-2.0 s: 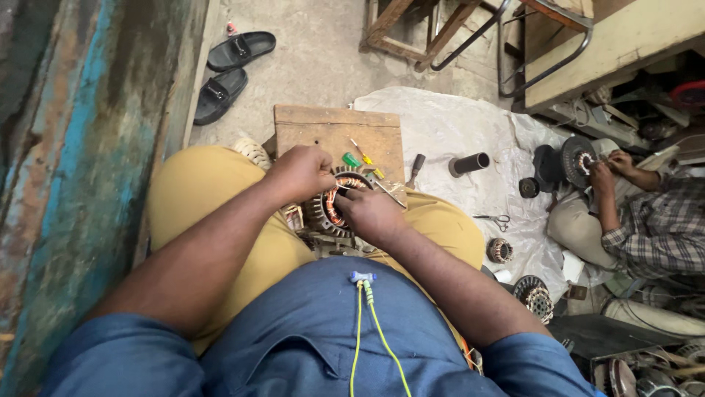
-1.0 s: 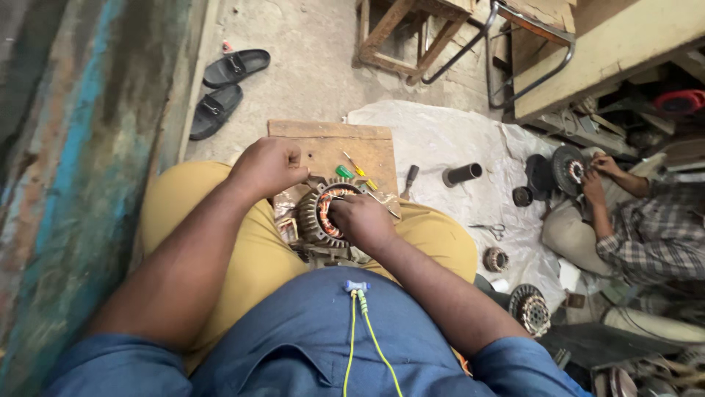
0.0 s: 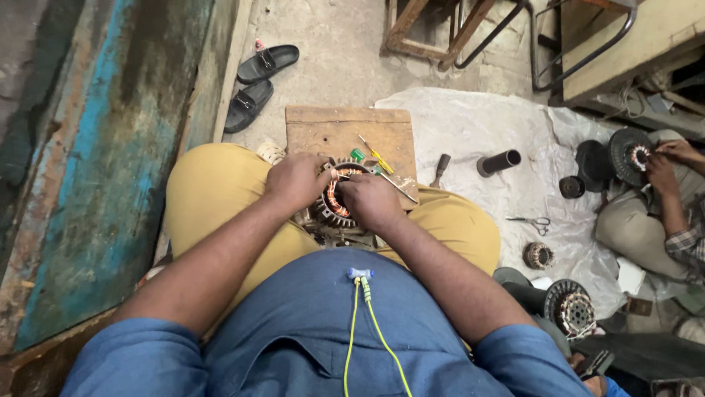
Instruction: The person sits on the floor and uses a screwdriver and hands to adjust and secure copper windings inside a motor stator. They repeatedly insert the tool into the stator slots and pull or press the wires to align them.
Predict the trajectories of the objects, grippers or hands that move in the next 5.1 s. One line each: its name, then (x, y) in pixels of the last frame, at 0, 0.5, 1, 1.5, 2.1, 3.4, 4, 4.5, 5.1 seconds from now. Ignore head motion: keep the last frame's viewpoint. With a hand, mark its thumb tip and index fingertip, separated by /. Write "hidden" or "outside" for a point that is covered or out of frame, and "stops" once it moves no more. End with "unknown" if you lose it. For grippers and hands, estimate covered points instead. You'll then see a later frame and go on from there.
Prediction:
white binding thread: (344, 176) (346, 176) (347, 172) (345, 171) (344, 170) hidden (407, 229) (404, 228) (398, 232)
left hand: (332, 174)/(325, 164) (338, 171)/(330, 166) (338, 165)/(335, 162) (343, 159)/(341, 156) (341, 161)/(339, 159) (334, 177)/(341, 168) (334, 162)/(330, 160) (331, 161)/(328, 160) (328, 158)/(329, 164)
right hand: (347, 196)/(349, 197) (347, 198)/(349, 197) (347, 192)/(349, 187) (346, 193)/(343, 188) (348, 196)/(345, 192) (339, 203)/(342, 198) (333, 199)/(333, 179) (336, 202)/(335, 194) (422, 100)/(418, 34)

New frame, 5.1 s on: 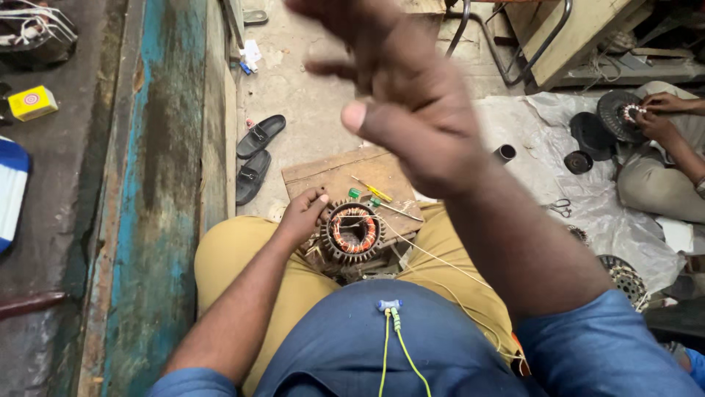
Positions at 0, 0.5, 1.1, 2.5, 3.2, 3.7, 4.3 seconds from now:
white binding thread: (413, 245) (419, 261) hidden (370, 213) (362, 214) (358, 217) (356, 216)
left hand: (327, 197)/(330, 201) (329, 198)/(334, 202) (349, 210)/(351, 203) (333, 206)/(334, 203) (328, 200)/(330, 202) (343, 183)/(342, 185) (340, 185)/(340, 184)
right hand: (351, 132)/(322, 86) (344, 195)/(334, 186) (343, 220)/(342, 210) (372, 221)/(369, 186) (379, 252)/(351, 190) (354, 267)/(369, 191) (357, 239)/(364, 199)

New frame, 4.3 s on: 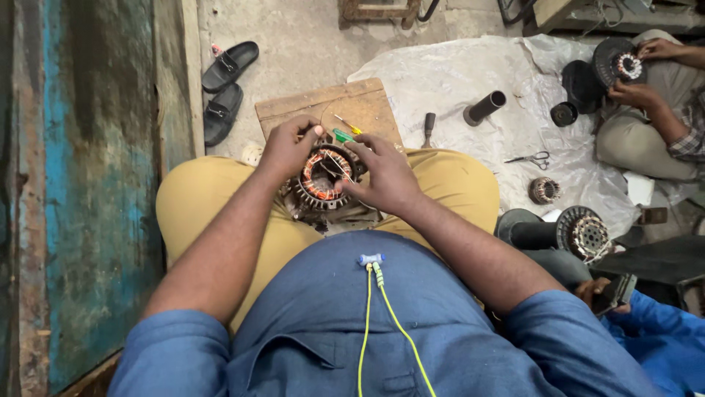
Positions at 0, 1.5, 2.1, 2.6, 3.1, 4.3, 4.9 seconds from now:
left hand: (320, 130)/(321, 131) (318, 136)/(318, 134) (310, 134)/(309, 130) (306, 133)/(308, 133) (308, 132)/(308, 131) (326, 114)/(329, 111) (328, 115)/(327, 116)
right hand: (339, 189)/(347, 145) (340, 179)/(337, 177) (351, 181)/(342, 171) (359, 183)/(352, 184) (343, 156)/(336, 158) (343, 156)/(338, 162) (344, 150)/(340, 157)

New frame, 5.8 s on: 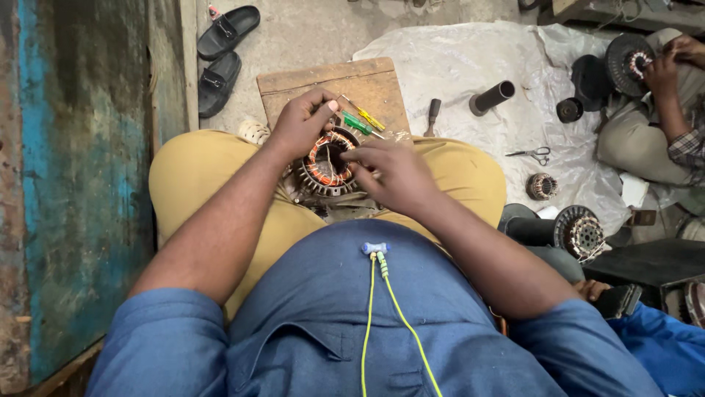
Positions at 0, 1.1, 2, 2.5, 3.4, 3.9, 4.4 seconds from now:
white binding thread: (329, 160) (333, 133) (318, 105) (327, 138) (340, 189) stops
left hand: (336, 104)/(339, 107) (342, 106)/(344, 108) (325, 15)/(328, 20) unknown
right hand: (358, 169)/(348, 157) (335, 167)/(334, 166) (340, 172)/(332, 161) (335, 173)/(329, 159) (354, 176)/(354, 155) (345, 164)/(354, 160) (343, 142)/(342, 151)

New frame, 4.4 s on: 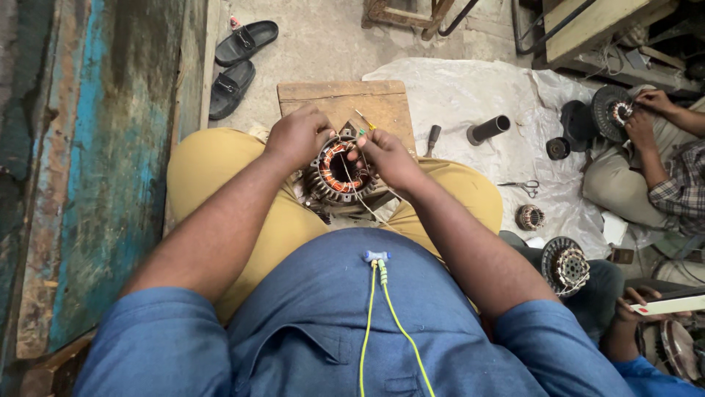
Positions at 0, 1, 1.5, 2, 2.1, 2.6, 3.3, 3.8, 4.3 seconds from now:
motor stator with copper windings: (343, 169) (344, 169) (345, 168) (345, 165) (344, 167) (347, 168) (349, 165) (352, 166) (358, 164)
white binding thread: (351, 182) (320, 124) (341, 166) (340, 162) (340, 161) (341, 166) (346, 164) (351, 162) (358, 160)
yellow tester screwdriver: hidden hidden hidden (522, 167) (522, 167) (522, 167) (522, 167) (399, 144) (392, 143)
left hand: (332, 135)/(326, 133) (273, 76)/(278, 79) (333, 139)/(325, 132) (326, 120)/(319, 117) (292, 86)/(289, 81) (333, 141)/(320, 138) (324, 128)/(319, 124) (327, 140)/(322, 135) (333, 140)/(322, 135)
right hand: (360, 141)/(358, 150) (348, 197)/(338, 188) (348, 200)/(337, 188) (348, 201)/(337, 190) (347, 202)/(336, 189) (347, 204)/(336, 192) (357, 203)/(344, 189) (400, 164)/(398, 156) (403, 170)/(399, 154)

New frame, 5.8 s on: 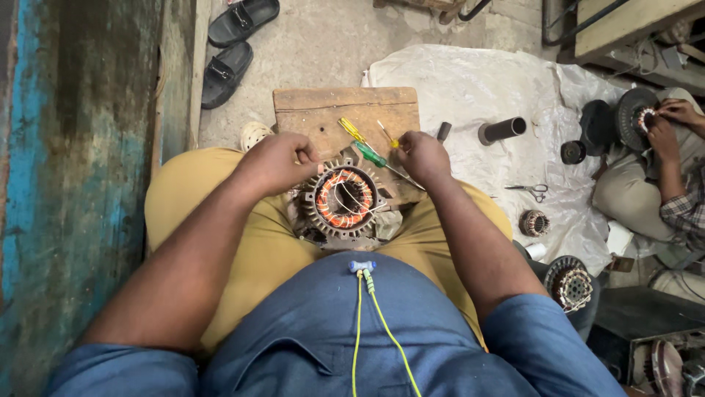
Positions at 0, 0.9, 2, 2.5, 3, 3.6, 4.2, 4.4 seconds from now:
white binding thread: (345, 196) (337, 196) (341, 186) (342, 184) (339, 179) (335, 182) stops
left hand: (317, 171)/(311, 165) (319, 162)/(316, 153) (322, 172)/(323, 164) (326, 165)/(322, 159) (325, 161)/(322, 154) (325, 160)/(321, 151) (316, 156)/(321, 143) (318, 157)/(320, 146)
right hand: (394, 150)/(402, 146) (338, 202)/(350, 195) (354, 180)/(350, 177) (346, 167)/(342, 168) (341, 200)/(343, 196) (337, 204)/(335, 194) (332, 208)/(335, 202) (333, 211)/(339, 208)

